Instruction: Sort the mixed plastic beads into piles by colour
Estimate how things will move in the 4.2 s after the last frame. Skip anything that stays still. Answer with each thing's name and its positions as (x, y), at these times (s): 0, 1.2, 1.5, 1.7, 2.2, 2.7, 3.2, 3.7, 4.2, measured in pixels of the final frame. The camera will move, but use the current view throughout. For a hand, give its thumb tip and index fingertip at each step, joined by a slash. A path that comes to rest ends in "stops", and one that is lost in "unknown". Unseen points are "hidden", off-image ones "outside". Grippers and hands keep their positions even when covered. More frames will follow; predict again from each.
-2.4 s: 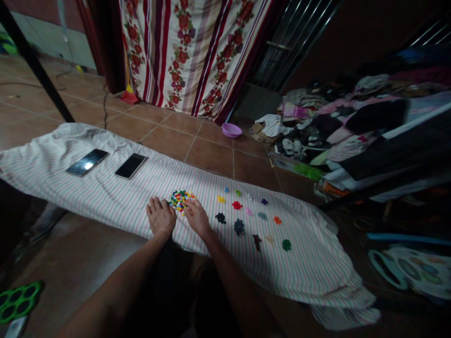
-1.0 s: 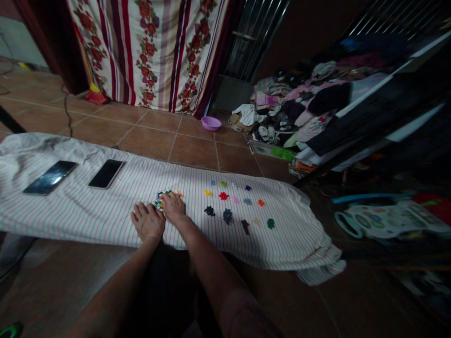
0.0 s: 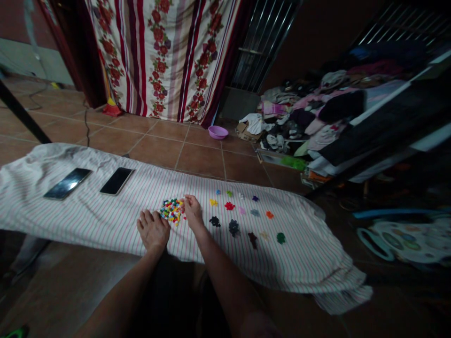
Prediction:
white plastic bead: (185, 197) (236, 197) (245, 196) (244, 198) (244, 196) hidden hidden hidden hidden

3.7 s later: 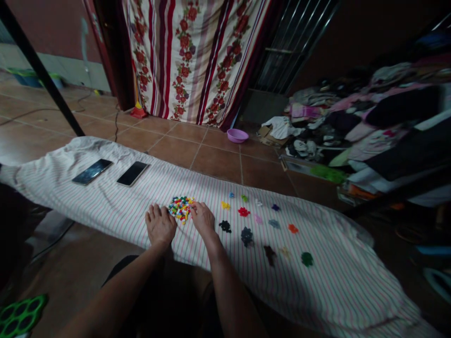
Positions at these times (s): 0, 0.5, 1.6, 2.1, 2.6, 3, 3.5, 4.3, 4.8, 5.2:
dark green plastic bead: hidden (196, 207) (310, 249) (311, 261) (312, 260) hidden hidden hidden hidden hidden
right hand: (192, 209)/(191, 207) (198, 212)/(195, 208) (317, 258)/(309, 247) (319, 269)/(313, 259) (318, 267)/(311, 257) (316, 255)/(316, 245) (219, 208)/(215, 202) (186, 212)/(184, 212) (186, 212)/(186, 212) (191, 212)/(189, 209)

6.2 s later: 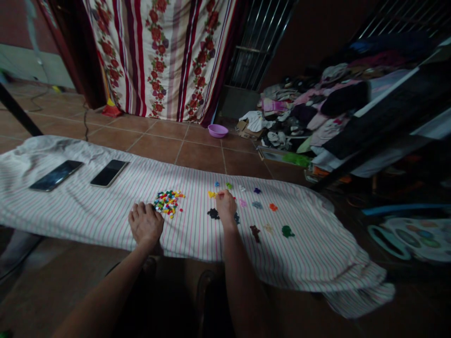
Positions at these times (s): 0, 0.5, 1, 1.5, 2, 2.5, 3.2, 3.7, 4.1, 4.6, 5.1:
red plastic bead: (181, 210) (181, 210) (181, 210) (181, 210) (181, 210) (181, 210) (191, 201) (210, 193) (229, 197) stops
right hand: (220, 196)/(219, 194) (218, 197)/(216, 196) (219, 197)/(216, 196) (222, 196)/(217, 193) (191, 200)/(187, 198) (180, 213)/(178, 211) (192, 203)/(191, 204) (213, 197)/(209, 195) (231, 197)/(228, 194) (234, 200)/(233, 199) (235, 199)/(231, 197)

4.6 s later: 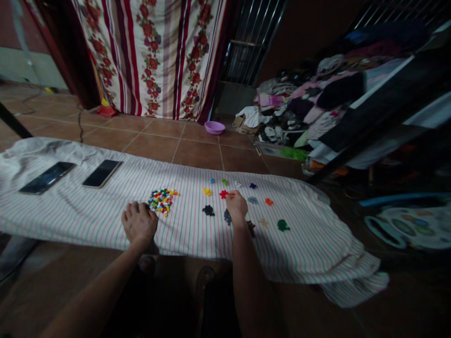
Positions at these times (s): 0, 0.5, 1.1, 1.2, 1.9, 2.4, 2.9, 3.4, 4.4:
dark green plastic bead: hidden hidden hidden hidden hidden hidden (170, 201) (183, 200) (287, 223)
right hand: (229, 196)/(228, 195) (230, 195)/(226, 193) (228, 194)/(225, 193) (229, 194)/(225, 193) (183, 196)/(178, 194) (172, 206)/(166, 204) (172, 205)/(168, 204) (187, 203)/(183, 201) (291, 225)/(288, 221)

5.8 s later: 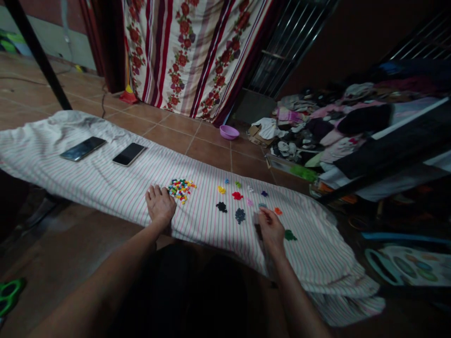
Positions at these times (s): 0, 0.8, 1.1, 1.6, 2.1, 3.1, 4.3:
yellow plastic bead: hidden (185, 199) (191, 197) (192, 197) (193, 196) (194, 196) (223, 187)
right hand: (260, 214)/(259, 210) (187, 201)/(186, 199) (191, 200)/(191, 198) (193, 200)/(191, 196) (194, 198)/(190, 195) (195, 198)/(193, 195) (225, 187)/(221, 186)

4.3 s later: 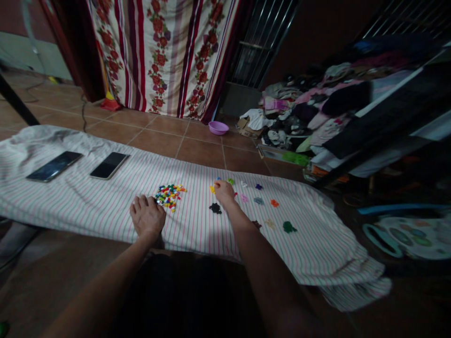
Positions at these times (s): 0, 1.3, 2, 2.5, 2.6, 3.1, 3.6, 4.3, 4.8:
yellow plastic bead: hidden hidden (176, 207) (188, 194) (195, 191) (220, 184) (216, 186) hidden hidden
right hand: (217, 185)/(213, 185) (171, 211)/(172, 207) (180, 209)/(175, 203) (190, 196)/(187, 196) (197, 193)/(194, 192) (222, 186)/(217, 182) (220, 189)/(213, 184) (220, 189)/(216, 181) (202, 187)/(196, 184)

